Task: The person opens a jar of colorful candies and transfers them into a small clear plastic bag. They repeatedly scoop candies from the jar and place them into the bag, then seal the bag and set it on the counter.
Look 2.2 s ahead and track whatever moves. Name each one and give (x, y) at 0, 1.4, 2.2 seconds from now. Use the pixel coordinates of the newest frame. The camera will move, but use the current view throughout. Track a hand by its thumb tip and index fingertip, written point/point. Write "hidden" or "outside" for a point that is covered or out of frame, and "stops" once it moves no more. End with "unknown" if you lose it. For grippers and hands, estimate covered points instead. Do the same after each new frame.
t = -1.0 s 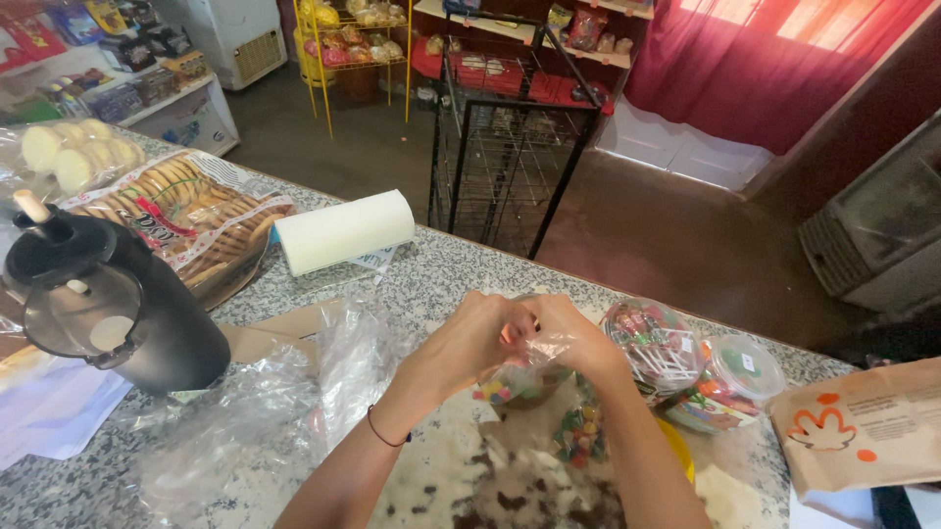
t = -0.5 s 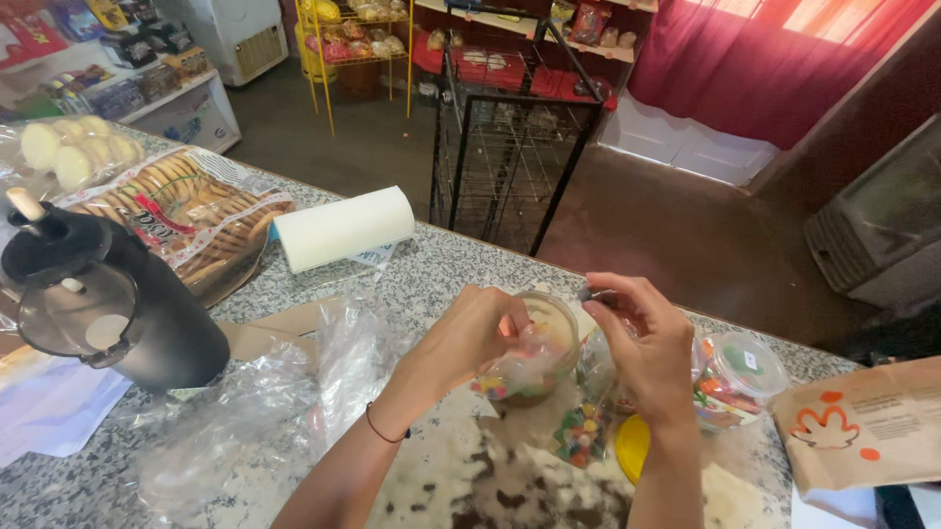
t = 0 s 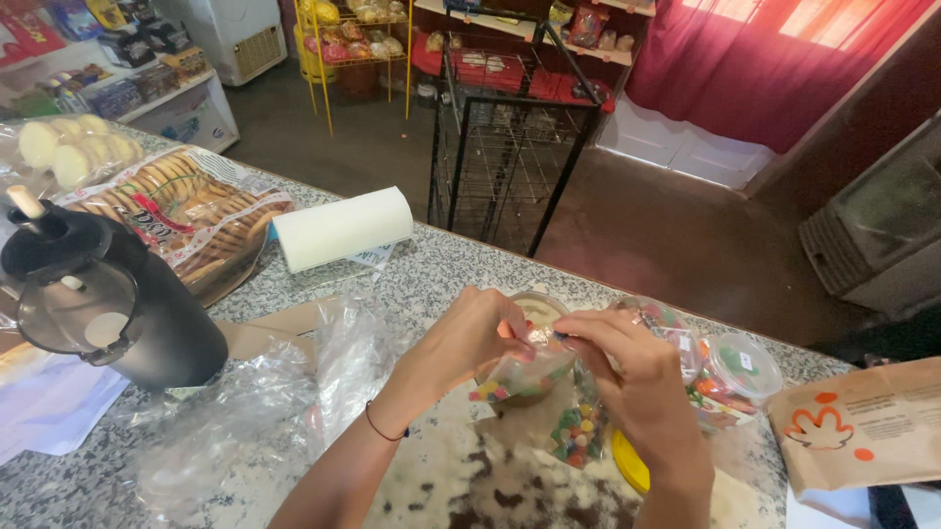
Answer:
right hand: (573, 342)/(557, 328) (554, 330)/(552, 325) (577, 305)/(577, 290)

